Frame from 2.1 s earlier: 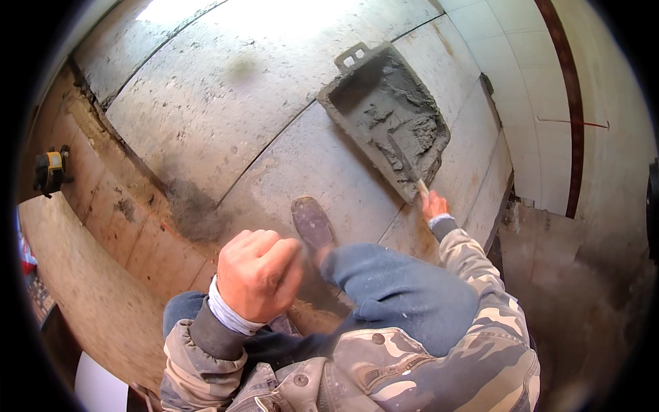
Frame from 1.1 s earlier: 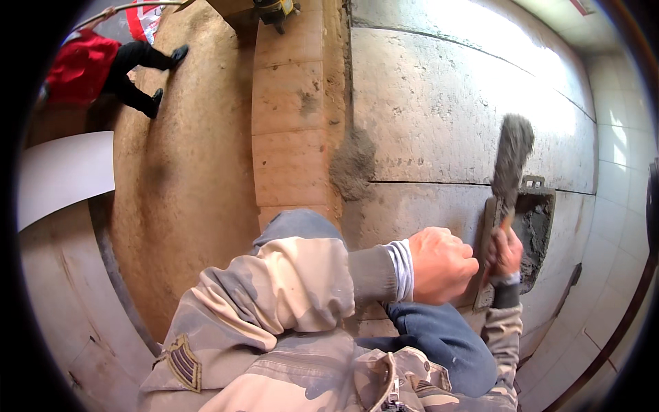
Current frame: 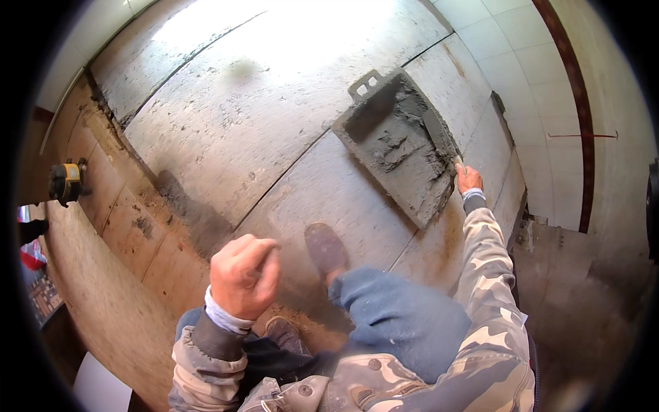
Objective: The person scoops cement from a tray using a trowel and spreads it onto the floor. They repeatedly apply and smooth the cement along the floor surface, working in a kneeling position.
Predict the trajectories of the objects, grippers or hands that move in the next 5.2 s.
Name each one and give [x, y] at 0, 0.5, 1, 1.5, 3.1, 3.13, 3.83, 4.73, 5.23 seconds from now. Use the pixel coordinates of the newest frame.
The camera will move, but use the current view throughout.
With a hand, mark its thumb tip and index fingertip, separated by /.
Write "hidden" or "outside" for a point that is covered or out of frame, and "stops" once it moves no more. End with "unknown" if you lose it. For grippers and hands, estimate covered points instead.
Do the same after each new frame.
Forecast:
steel trowel with wooden handle: [445, 144] [433, 149] [426, 193] [412, 181] [171, 150] [176, 151] [261, 210] [160, 180] [150, 122]
left hand: [269, 255]/[274, 249] [263, 242]/[267, 238] [271, 252]/[275, 247] [288, 260]/[291, 253] [291, 304]/[272, 310] [292, 302]/[273, 308] [302, 290]/[286, 294] [284, 278]/[272, 283] [263, 278]/[252, 283]
right hand: [454, 163]/[461, 173] [458, 168]/[469, 170] [446, 206]/[456, 206] [420, 193]/[428, 198] [200, 150]/[217, 141] [207, 154]/[223, 145] [273, 238]/[279, 252] [183, 185]/[193, 203] [170, 156]/[179, 152]

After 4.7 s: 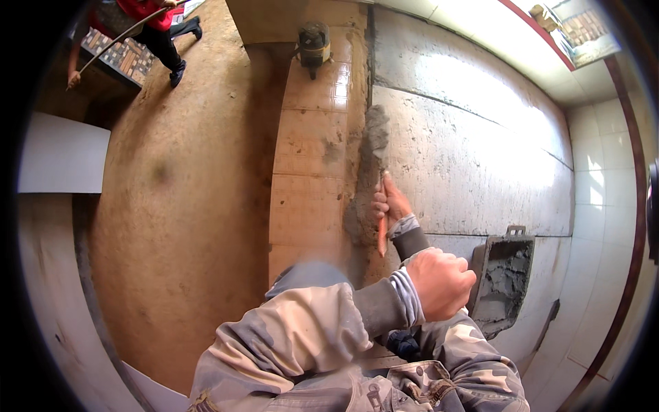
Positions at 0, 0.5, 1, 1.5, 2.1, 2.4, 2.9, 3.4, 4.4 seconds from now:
steel trowel with wooden handle: [379, 149] [400, 108] [369, 120] [383, 120] [347, 253] [362, 226] [372, 200] [389, 234] [405, 125]
left hand: [464, 289]/[456, 286] [455, 279]/[446, 276] [451, 279]/[444, 276] [455, 280]/[448, 277] [457, 281]/[449, 279] [459, 286]/[450, 283] [453, 284]/[446, 280] [440, 297]/[431, 293] [413, 274]/[407, 271]
right hand: [391, 172]/[380, 188] [389, 143]/[392, 148] [382, 142]/[385, 153] [385, 145]/[389, 155] [360, 278]/[356, 286] [369, 268]/[364, 275] [384, 250]/[386, 252] [416, 241]/[425, 234] [427, 137]/[439, 138]

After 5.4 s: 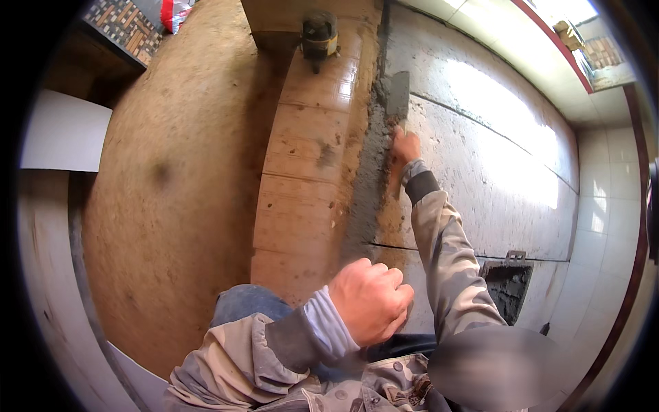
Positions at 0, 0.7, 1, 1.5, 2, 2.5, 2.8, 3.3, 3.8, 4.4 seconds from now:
steel trowel with wooden handle: [398, 106] [383, 115] [376, 164] [356, 257] [369, 291] [372, 244] [382, 188] [397, 111] [398, 96] [389, 111]
left hand: [399, 307]/[390, 304] [401, 301]/[391, 297] [413, 301]/[403, 296] [426, 350]/[423, 344] [427, 340]/[426, 338] [435, 334]/[427, 329] [430, 326]/[425, 318] [412, 314]/[403, 308] [412, 311]/[402, 307] [405, 310]/[396, 306]
right hand: [393, 128]/[396, 142] [392, 127]/[388, 145] [382, 189]/[376, 210] [358, 291]/[353, 307] [357, 345]/[352, 360] [374, 280]/[369, 298] [387, 214]/[378, 239] [404, 132]/[402, 153] [396, 128]/[402, 132] [392, 134]/[388, 146]

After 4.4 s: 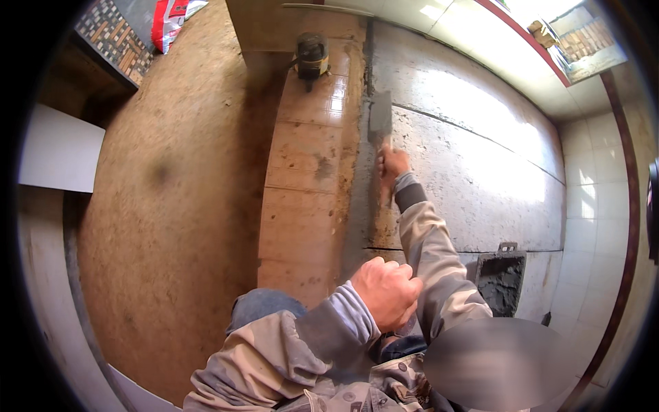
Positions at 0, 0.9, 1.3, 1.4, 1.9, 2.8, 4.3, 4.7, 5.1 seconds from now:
steel trowel with wooden handle: [381, 123] [366, 206] [355, 286] [357, 290] [445, 233] [521, 357] [489, 350] [550, 344] [551, 339]
left hand: [412, 297]/[404, 294] [423, 322]/[420, 315] [429, 342]/[429, 339] [430, 345]/[430, 342] [464, 303]/[464, 300] [439, 374]/[406, 318] [606, 185]/[604, 187] [614, 217]/[612, 218] [607, 293]/[606, 290]
right hand: [385, 144]/[382, 155] [378, 237]/[372, 256] [363, 315]/[359, 328] [360, 326]/[356, 338] [420, 268]/[413, 276] [510, 395]/[498, 403] [504, 312]/[492, 319] [564, 329]/[552, 332] [573, 312]/[578, 304]

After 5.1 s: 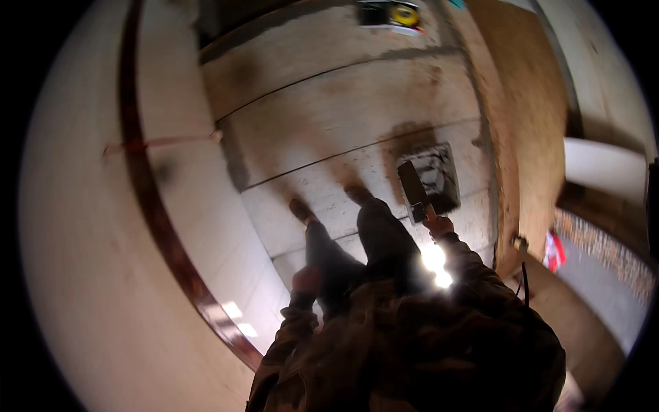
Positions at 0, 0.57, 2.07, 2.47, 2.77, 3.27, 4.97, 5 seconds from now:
steel trowel with wooden handle: [415, 190] [418, 205] [407, 210] [454, 191] [435, 176] [412, 183] [342, 127] [334, 125]
left hand: [318, 271]/[317, 273] [342, 182]/[339, 185] [357, 151]/[354, 149] [347, 140]/[343, 138] [309, 130]/[305, 132] [308, 143]/[305, 146] [342, 186]/[339, 184] [340, 184]/[337, 183]
right hand: [424, 221]/[430, 229] [413, 233]/[411, 237] [396, 235]/[403, 234] [448, 202]/[450, 204] [435, 191]/[437, 193] [419, 200]/[420, 203] [359, 145]/[366, 154] [351, 142]/[358, 149]

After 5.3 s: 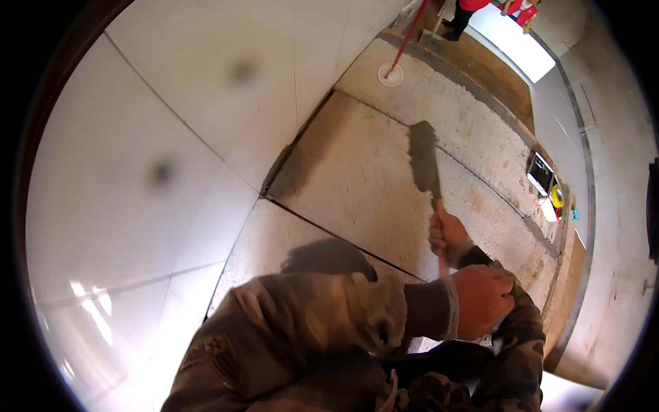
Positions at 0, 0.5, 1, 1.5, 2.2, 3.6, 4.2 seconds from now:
steel trowel with wooden handle: [426, 168] [340, 105] [348, 126] [336, 115] [328, 112] [431, 407] [453, 393]
left hand: [490, 319]/[494, 308] [450, 282]/[461, 257] [436, 246]/[445, 223] [434, 244]/[439, 220] [427, 246]/[434, 226] [420, 269]/[420, 272] [419, 258]/[413, 260]
right hand: [440, 203]/[435, 225] [329, 130]/[325, 142] [341, 146]/[336, 152] [321, 131]/[314, 140] [319, 127]/[312, 133] outside/[413, 411] [437, 398]/[430, 402]

